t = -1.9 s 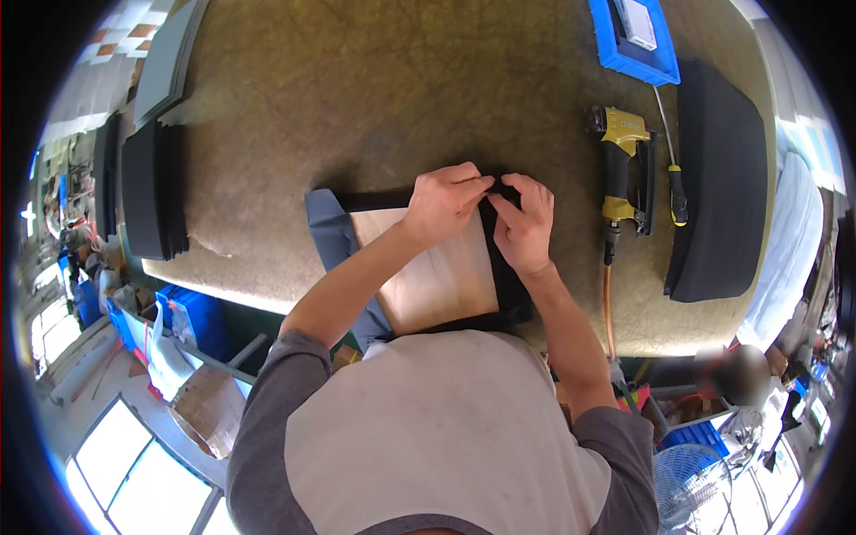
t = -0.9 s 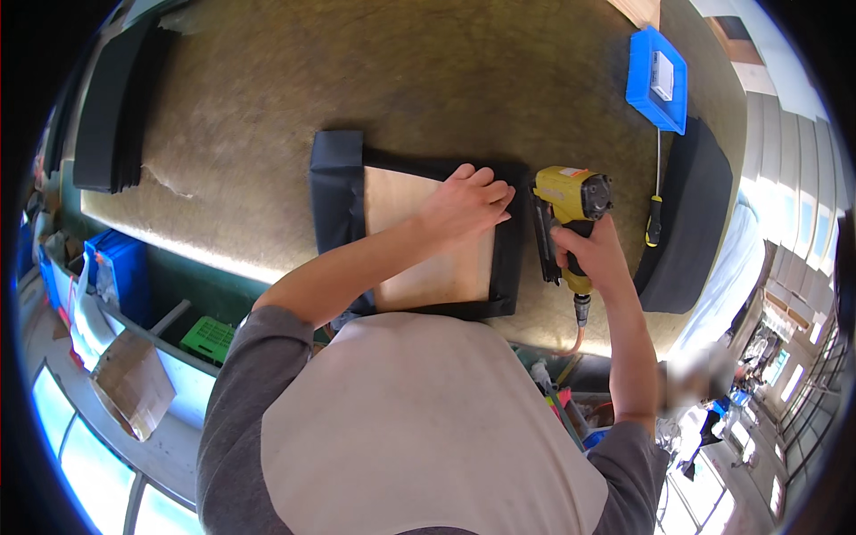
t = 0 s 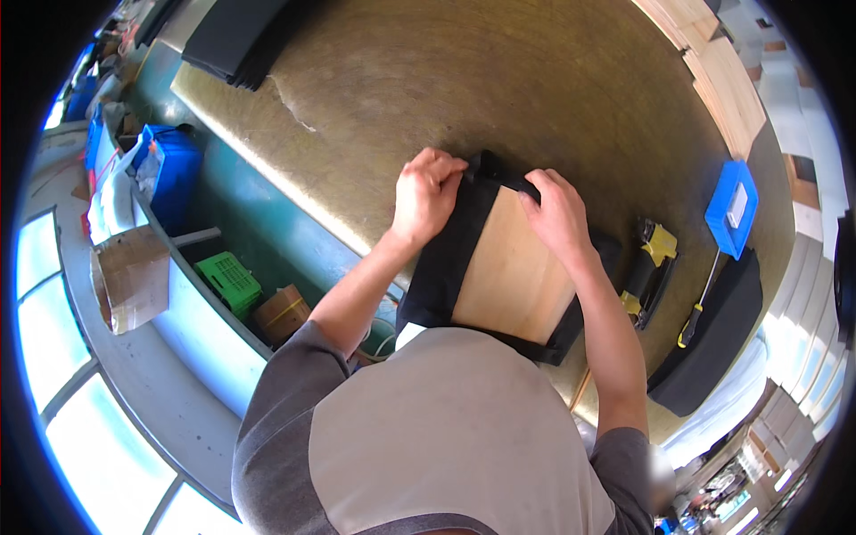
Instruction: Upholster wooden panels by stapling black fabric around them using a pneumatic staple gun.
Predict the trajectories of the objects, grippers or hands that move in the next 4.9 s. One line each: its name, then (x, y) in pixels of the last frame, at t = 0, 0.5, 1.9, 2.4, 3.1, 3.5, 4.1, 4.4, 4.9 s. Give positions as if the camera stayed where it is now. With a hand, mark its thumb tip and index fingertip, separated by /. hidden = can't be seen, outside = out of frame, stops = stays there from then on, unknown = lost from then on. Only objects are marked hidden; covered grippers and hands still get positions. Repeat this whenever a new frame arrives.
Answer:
wooden panel wrapped in black fabric: (511, 262) (477, 260) (474, 271) (475, 271) (509, 274) (532, 273) (506, 273) (512, 281) (539, 318)
yellow pneumatic staple gun: (649, 267) (649, 267) (571, 241) (517, 221) (594, 302) (605, 295) (588, 261) (560, 246) (642, 336)
left hand: (458, 178)/(462, 167) (481, 232)/(481, 204) (471, 231)/(476, 217) (474, 243)/(481, 221) (529, 232)/(540, 214) (520, 254)/(531, 231) (518, 262)/(527, 239) (518, 262)/(522, 242) (410, 309)/(435, 286)
right hand: (521, 196)/(529, 182) (480, 188)/(477, 185) (567, 262)/(566, 247) (524, 241)/(527, 240) (580, 317)/(584, 309) (588, 311)/(590, 307) (578, 277)/(578, 276) (555, 259)/(556, 262) (616, 327)/(623, 325)

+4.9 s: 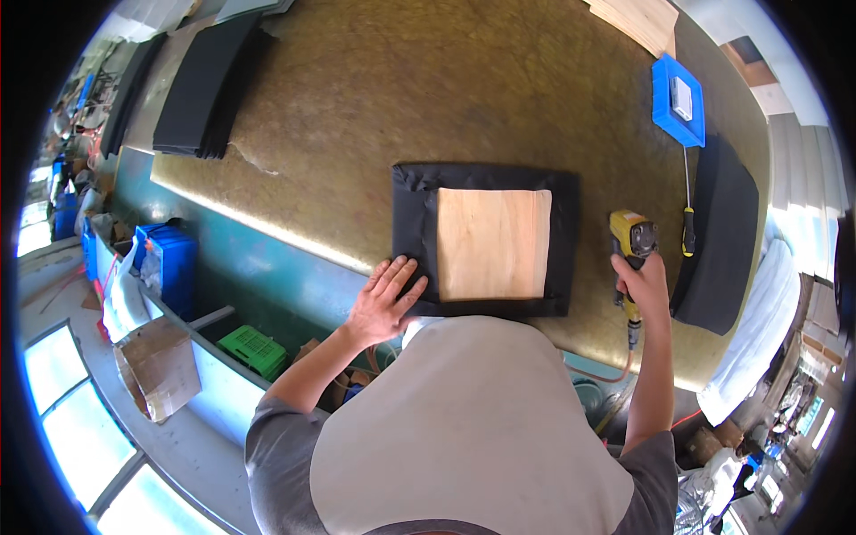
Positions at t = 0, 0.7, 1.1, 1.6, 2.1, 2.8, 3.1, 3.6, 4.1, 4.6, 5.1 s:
wooden panel wrapped in black fabric: (488, 242) (438, 163) (231, 134) (185, 88) (191, 82) (204, 69) stops
yellow pneumatic staple gun: (631, 251) (608, 272) (614, 275) (626, 279) (626, 302) (642, 328) stops
black fabric sheet: (720, 238) (720, 238) (720, 238) (720, 238) (720, 238) (732, 251) (746, 263) (681, 232) (527, 165) (529, 168) (535, 166)
left hand: (408, 309)/(422, 278) (319, 214)/(323, 202) (156, 218)/(165, 205) (221, 147)/(202, 127) (197, 147)/(185, 131) (592, 259)/(601, 242) (666, 259)/(659, 265) (613, 206)/(610, 200) (433, 214)/(419, 220) (483, 235)/(488, 202) (557, 274)/(572, 242)
right hand: (611, 261)/(619, 258) (587, 292)/(614, 257) (599, 291)/(626, 259) (615, 298)/(641, 266) (604, 321)/(631, 293) (670, 293)/(677, 292) (677, 292)/(680, 293) (655, 226)/(678, 214) (540, 166)/(548, 137) (575, 246)/(603, 229) (595, 246)/(609, 234)

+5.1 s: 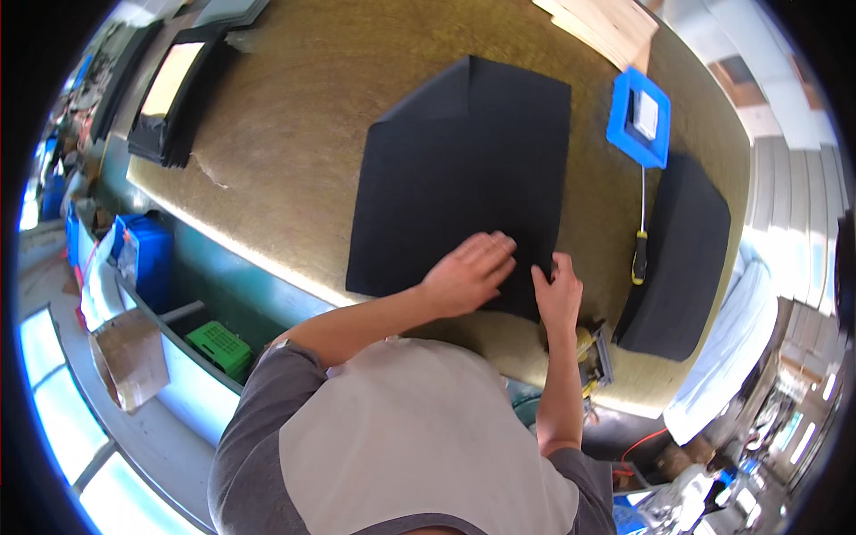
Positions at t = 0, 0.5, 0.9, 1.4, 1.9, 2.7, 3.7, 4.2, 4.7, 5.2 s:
black fabric sheet: (461, 187) (472, 172) (463, 160) (463, 165) (461, 173) (458, 186) (458, 186) (458, 186) (458, 186) (464, 192)
plywood panel with dark knots: outside outside outside outside outside (506, 159) (469, 178) (472, 175) (472, 184) (471, 182)
left hand: (492, 296)/(508, 264) (504, 326)/(522, 302) (505, 332)/(523, 308) (507, 337)/(525, 309) unknown
right hand: (536, 268)/(552, 257) (421, 122)/(422, 96) (552, 16)/(557, 5) outside (570, 23)/(586, 32) (576, 241)/(569, 226) (534, 242)/(528, 237) (531, 234)/(527, 242) (554, 145)/(557, 140) (544, 125)/(543, 121)

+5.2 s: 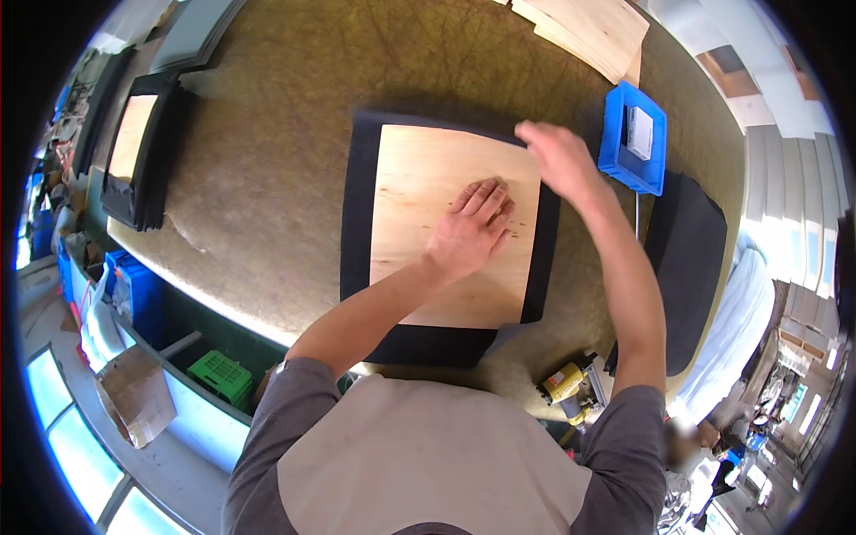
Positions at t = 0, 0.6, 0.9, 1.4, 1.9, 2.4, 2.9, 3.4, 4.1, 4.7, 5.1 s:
yellow pneumatic staple gun: (572, 391) (572, 391) (572, 391) (615, 297) (562, 208) (563, 208) (487, 182) (499, 196) (601, 303) stops
black fabric sheet: (448, 234) (451, 244) (453, 251) (455, 243) (449, 243) (456, 248) (446, 247) (449, 244) (450, 240) (444, 237) (446, 221)
plywood panel with dark knots: (455, 225) (455, 241) (456, 246) (459, 241) (455, 240) (458, 247) (447, 247) (450, 246) (455, 239) (449, 230) (453, 216)
left hand: (507, 232)/(511, 205) (508, 222)/(507, 194) (514, 222)/(507, 190) (519, 223)/(512, 193) (517, 225)/(510, 197) (422, 180)/(413, 160) (419, 178)/(414, 168) (418, 178)/(415, 169) (490, 301)/(507, 272) (492, 300)/(508, 282) (497, 313)/(527, 263)
right hand: (531, 153)/(530, 149) (563, 381)/(591, 355) (553, 412)/(587, 381) (599, 311)/(602, 300) (554, 216)/(553, 215) (550, 215)/(548, 210) (479, 192)/(488, 204) (487, 212)/(498, 221) (502, 352)/(498, 338) (517, 336)/(518, 331) (517, 290)/(528, 290)

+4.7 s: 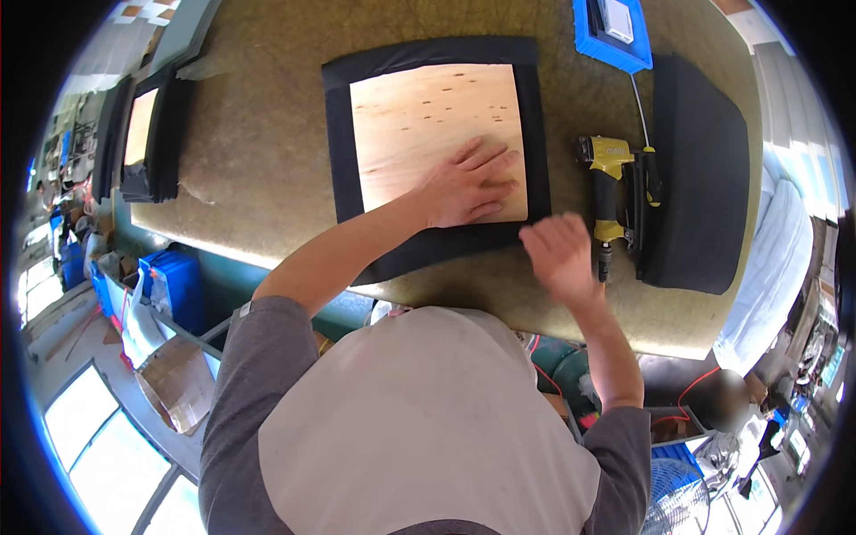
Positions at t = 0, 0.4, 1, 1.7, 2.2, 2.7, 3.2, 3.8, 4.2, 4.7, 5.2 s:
yellow pneumatic staple gun: (610, 185) (610, 185) (620, 185) (560, 218) (563, 214) (489, 227) (470, 238) (611, 248) stops
black fabric sheet: (436, 150) (436, 133) (442, 132) (444, 127) (440, 125) (442, 125) (440, 124) (419, 149) (435, 204) (417, 211) (418, 221)
plywood panel with dark knots: (439, 140) (439, 125) (442, 121) (447, 118) (444, 115) (446, 118) (442, 114) (414, 142) (428, 205) (414, 210) (409, 222)
left hand: (496, 207)/(511, 187) (502, 218)/(525, 161) (519, 176)/(527, 153) (507, 172)/(508, 146) (401, 193)/(400, 155) (405, 187)/(409, 164) (399, 169)/(402, 150) (353, 142)/(347, 109) (361, 234)/(363, 215) (474, 122)/(487, 107) (497, 162)/(503, 157)
right hand: (526, 237)/(525, 230) (520, 192)/(530, 187) (600, 214)/(637, 183) (550, 233)/(552, 229) (548, 233)/(550, 224) (479, 253)/(489, 250) (470, 262)/(479, 240) (465, 181)/(497, 151) (523, 154)/(534, 142) (521, 138)/(523, 133) (508, 177)/(507, 160)

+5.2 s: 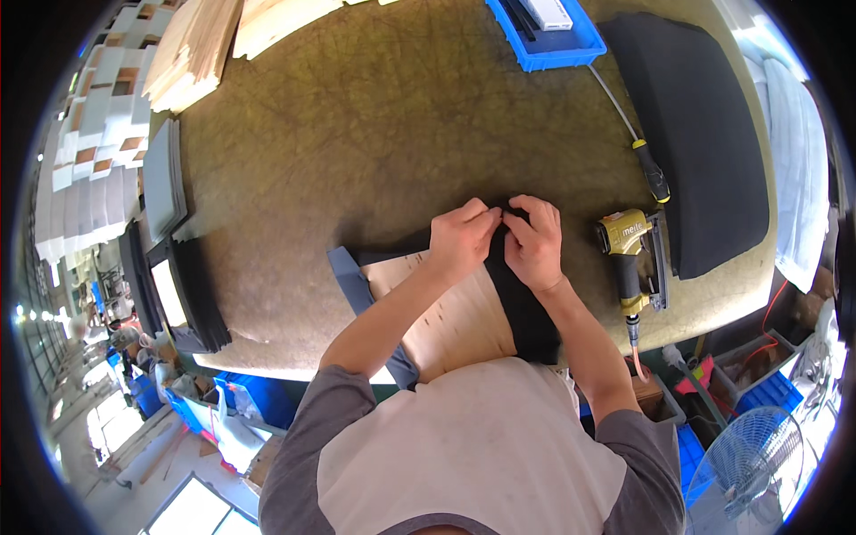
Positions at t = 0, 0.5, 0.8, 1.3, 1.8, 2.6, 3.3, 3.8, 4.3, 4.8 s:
yellow pneumatic staple gun: (631, 258) (640, 243) (616, 242) (557, 238) (536, 171) (536, 171) (566, 146) (434, 261) (411, 269) (562, 272)
plywood panel with dark knots: (441, 312) (446, 306) (451, 306) (458, 300) (448, 300) (447, 317) (450, 311) (438, 321) (447, 324) (455, 312)
left hand: (498, 220)/(501, 213) (514, 245)/(510, 216) (519, 243)/(512, 219) (521, 251)/(517, 236) (369, 254)/(360, 247) (400, 296)/(391, 288) (401, 295)/(396, 287) (404, 296)/(395, 287) (410, 302)/(400, 286) (438, 253)/(432, 228)
right hand: (514, 228)/(506, 215) (630, 282)/(660, 242) (601, 259)/(606, 247) (554, 268)/(554, 257) (443, 235)/(425, 205) (404, 285)/(387, 274) (561, 171)/(574, 122) (440, 284)/(437, 274) (418, 289)/(424, 285) (557, 302)/(562, 294)

